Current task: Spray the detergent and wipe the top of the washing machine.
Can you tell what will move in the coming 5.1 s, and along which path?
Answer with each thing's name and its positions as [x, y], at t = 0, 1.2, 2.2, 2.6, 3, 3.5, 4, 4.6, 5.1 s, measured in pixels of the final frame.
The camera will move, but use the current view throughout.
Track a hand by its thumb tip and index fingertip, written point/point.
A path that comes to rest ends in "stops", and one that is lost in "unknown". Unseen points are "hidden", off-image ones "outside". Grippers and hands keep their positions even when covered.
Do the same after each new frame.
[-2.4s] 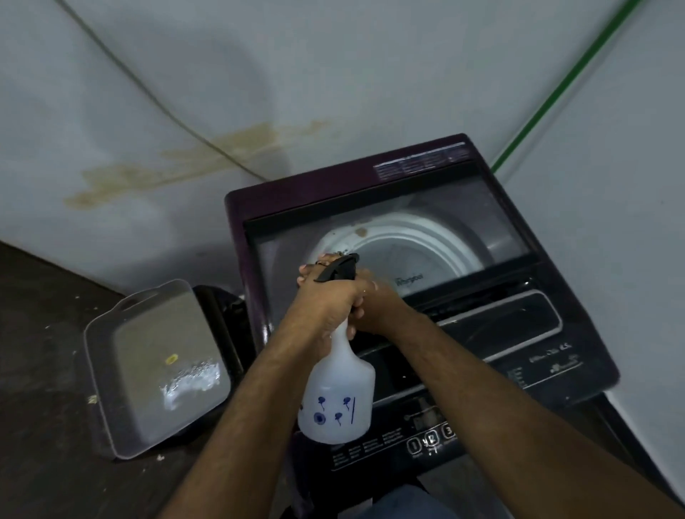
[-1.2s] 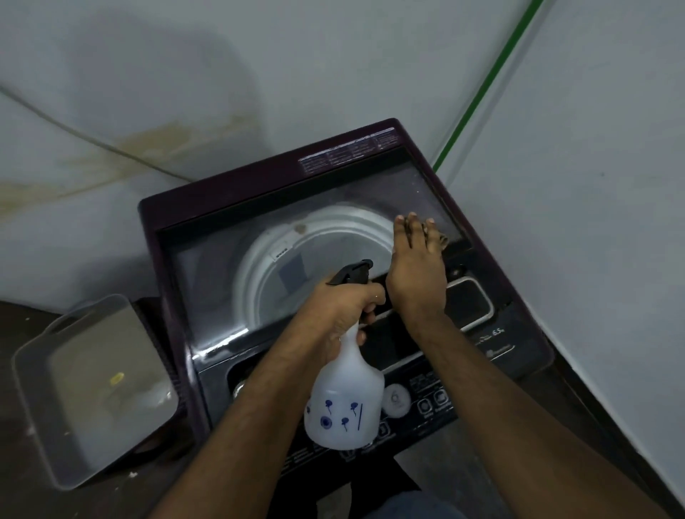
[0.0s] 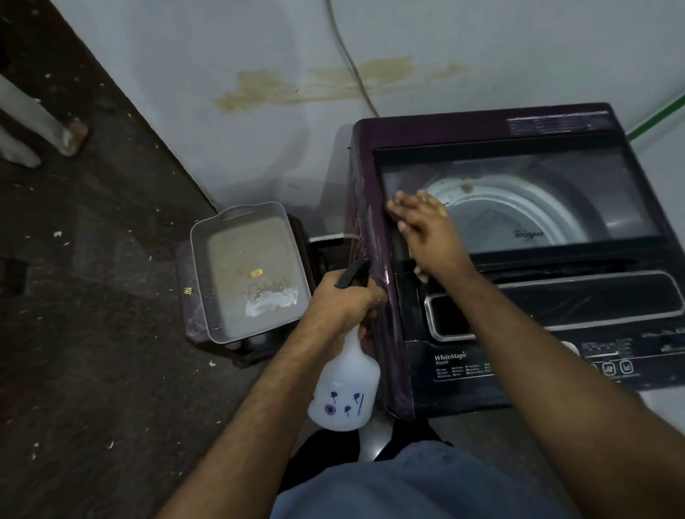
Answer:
white spray bottle with blue flowers: [348, 372] [364, 403] [375, 437] [437, 457] [508, 473] [503, 467] [548, 463] [628, 451] [665, 433]
brown patterned cloth: [412, 219] [460, 298] [423, 320] [506, 333] [591, 312] [588, 308] [611, 318] outside outside
left hand: [380, 301]/[377, 295] [402, 323]/[402, 322] [422, 365]/[426, 357] [469, 357]/[467, 354] [510, 369]/[505, 367] [508, 373]/[497, 369] [564, 372]/[551, 368] [660, 369]/[648, 363] outside
right hand: [402, 224]/[391, 202] [454, 289]/[450, 268] [403, 354]/[395, 330] [499, 338]/[495, 309] [585, 313]/[583, 285] [580, 304]/[576, 282] [605, 317]/[602, 296] outside outside

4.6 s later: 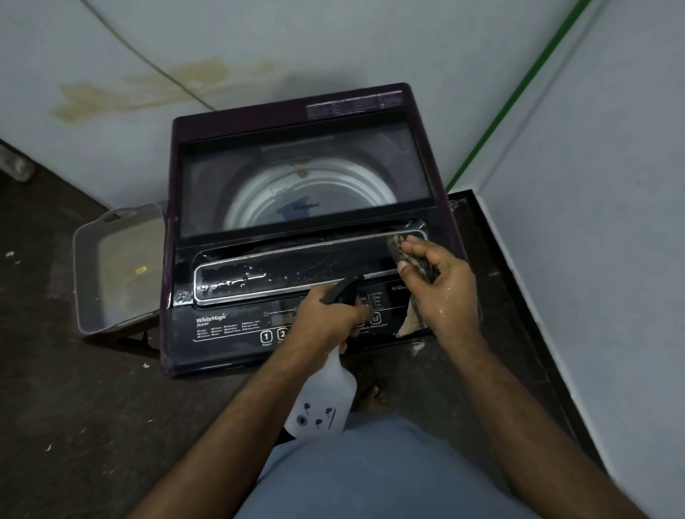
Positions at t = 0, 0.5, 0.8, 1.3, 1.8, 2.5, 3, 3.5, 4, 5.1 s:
white spray bottle with blue flowers: [325, 385] [359, 367] [342, 372] [319, 378] [288, 394] [231, 401] [194, 407] [176, 407] [202, 389] [346, 356]
brown patterned cloth: [411, 268] [418, 253] [395, 255] [376, 236] [327, 259] [268, 270] [255, 262] [234, 264] [234, 266] [427, 236]
left hand: [371, 312]/[361, 308] [398, 294]/[390, 299] [375, 299]/[368, 301] [345, 296]/[338, 303] [314, 306]/[306, 316] [255, 312]/[245, 322] [215, 314]/[206, 319] [198, 315]/[192, 321] [225, 300]/[225, 299] [391, 282]/[384, 289]
right hand: [403, 263]/[404, 245] [417, 251]/[414, 225] [397, 274]/[370, 259] [382, 247]/[355, 235] [335, 278]/[305, 276] [282, 288]/[251, 291] [264, 273]/[237, 276] [248, 269]/[217, 269] [242, 297]/[223, 284] [418, 263]/[404, 230]

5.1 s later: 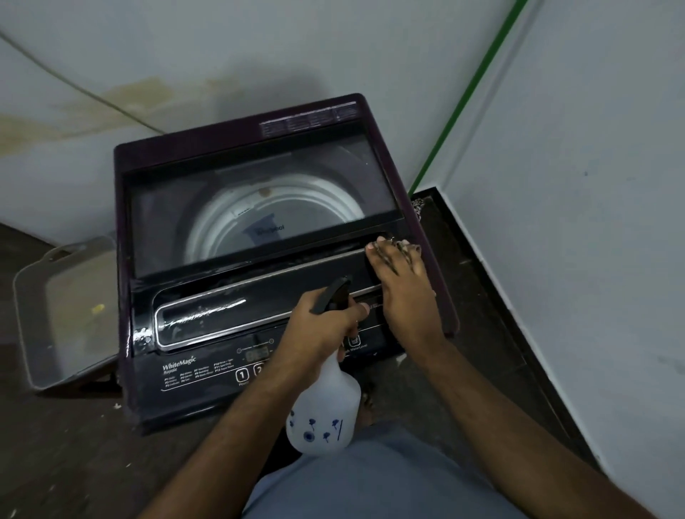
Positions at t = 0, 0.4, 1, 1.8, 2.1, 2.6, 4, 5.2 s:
white spray bottle with blue flowers: [326, 391] [257, 417] [112, 482] [140, 417] [194, 400] [251, 377] [309, 332] [390, 303]
brown patterned cloth: [396, 250] [289, 265] [118, 321] [185, 258] [194, 258] [249, 256] [313, 237] [422, 229]
left hand: [365, 305]/[358, 314] [285, 321]/[282, 327] [127, 374]/[117, 384] [179, 318]/[168, 321] [209, 311]/[200, 310] [240, 296]/[236, 298] [309, 253]/[304, 257] [417, 234]/[415, 235]
right hand: [390, 278]/[373, 247] [272, 285]/[270, 267] [97, 352]/[99, 345] [188, 279]/[175, 275] [202, 275]/[182, 267] [260, 267]/[241, 277] [325, 250]/[310, 260] [409, 242]/[400, 219]

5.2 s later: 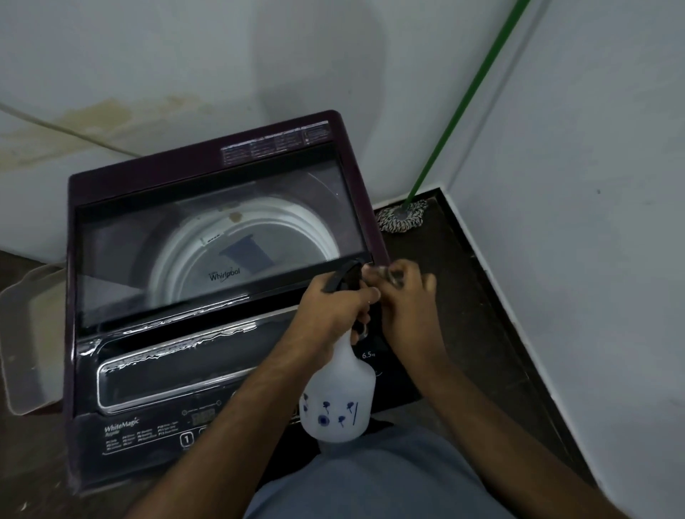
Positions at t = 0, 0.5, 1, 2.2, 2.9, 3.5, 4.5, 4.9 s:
white spray bottle with blue flowers: [339, 377] [339, 389] [341, 405] outside outside outside outside outside
brown patterned cloth: [391, 277] [399, 296] [410, 304] [402, 407] [330, 424] [217, 448] [121, 454] [94, 467]
left hand: [377, 293]/[374, 295] [382, 308]/[378, 305] [391, 325]/[386, 320] [363, 481]/[351, 478] [301, 498]/[293, 499] outside outside outside
right hand: [376, 291]/[366, 266] [384, 310]/[370, 291] [396, 314]/[387, 287] [395, 409]/[404, 381] [315, 421]/[323, 389] [200, 452]/[199, 426] [116, 493]/[93, 480] [87, 507]/[78, 498]

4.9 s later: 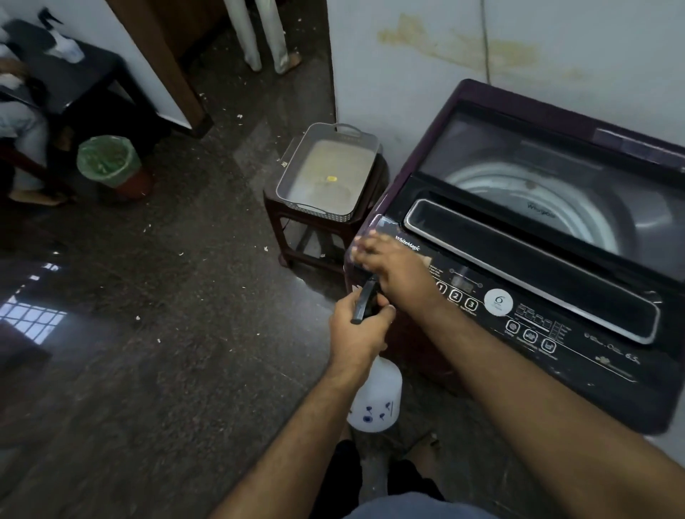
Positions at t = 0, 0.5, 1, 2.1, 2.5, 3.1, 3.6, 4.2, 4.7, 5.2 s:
white spray bottle with blue flowers: [376, 380] [362, 363] [392, 370] [471, 412] [483, 414] [516, 434] [576, 458] [625, 467] [534, 423] [359, 342]
brown patterned cloth: [383, 250] [391, 257] [446, 260] [481, 297] [521, 333] [594, 330] [614, 386] outside [587, 331] [443, 260]
left hand: [389, 307]/[386, 302] [376, 292]/[372, 291] [411, 305]/[404, 305] [493, 346]/[490, 341] [498, 347]/[502, 345] [536, 370]/[545, 368] [616, 403]/[632, 395] [676, 417]/outside [576, 361]/[585, 354] [392, 289]/[391, 290]
right hand: [366, 268]/[353, 260] [372, 274]/[358, 267] [429, 267]/[413, 255] [470, 314]/[458, 305] [514, 348]/[495, 326] [583, 345]/[570, 314] [597, 398]/[591, 368] [671, 366]/[661, 343] [554, 337]/[565, 313] [429, 266]/[431, 250]

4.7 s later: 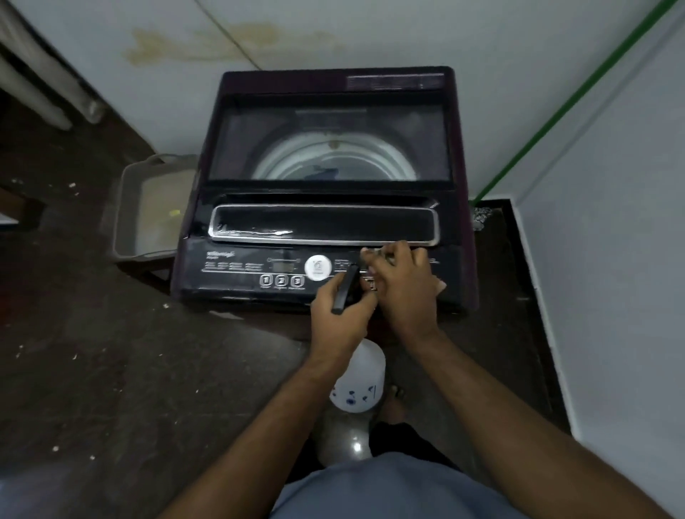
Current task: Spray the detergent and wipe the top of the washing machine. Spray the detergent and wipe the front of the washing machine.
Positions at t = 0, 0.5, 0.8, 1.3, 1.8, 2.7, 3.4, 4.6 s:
white spray bottle with blue flowers: [359, 362] [196, 374] [124, 381] [153, 403] [310, 390] [306, 491] outside [361, 405]
brown patterned cloth: [391, 257] [255, 255] [190, 255] [236, 288] [390, 292] [407, 390] [425, 414] [394, 352]
left hand: [374, 291]/[373, 282] [211, 307]/[208, 309] [138, 313]/[136, 315] [181, 325]/[169, 320] [334, 321]/[334, 319] [346, 416]/[345, 407] [386, 435]/[385, 432] [376, 355]/[374, 360]
right hand: [372, 274]/[369, 251] [247, 266]/[241, 251] [177, 263]/[173, 250] [222, 333]/[204, 325] [369, 340]/[354, 332] [419, 370]/[407, 353] [443, 402]/[419, 391] [389, 353]/[402, 337]

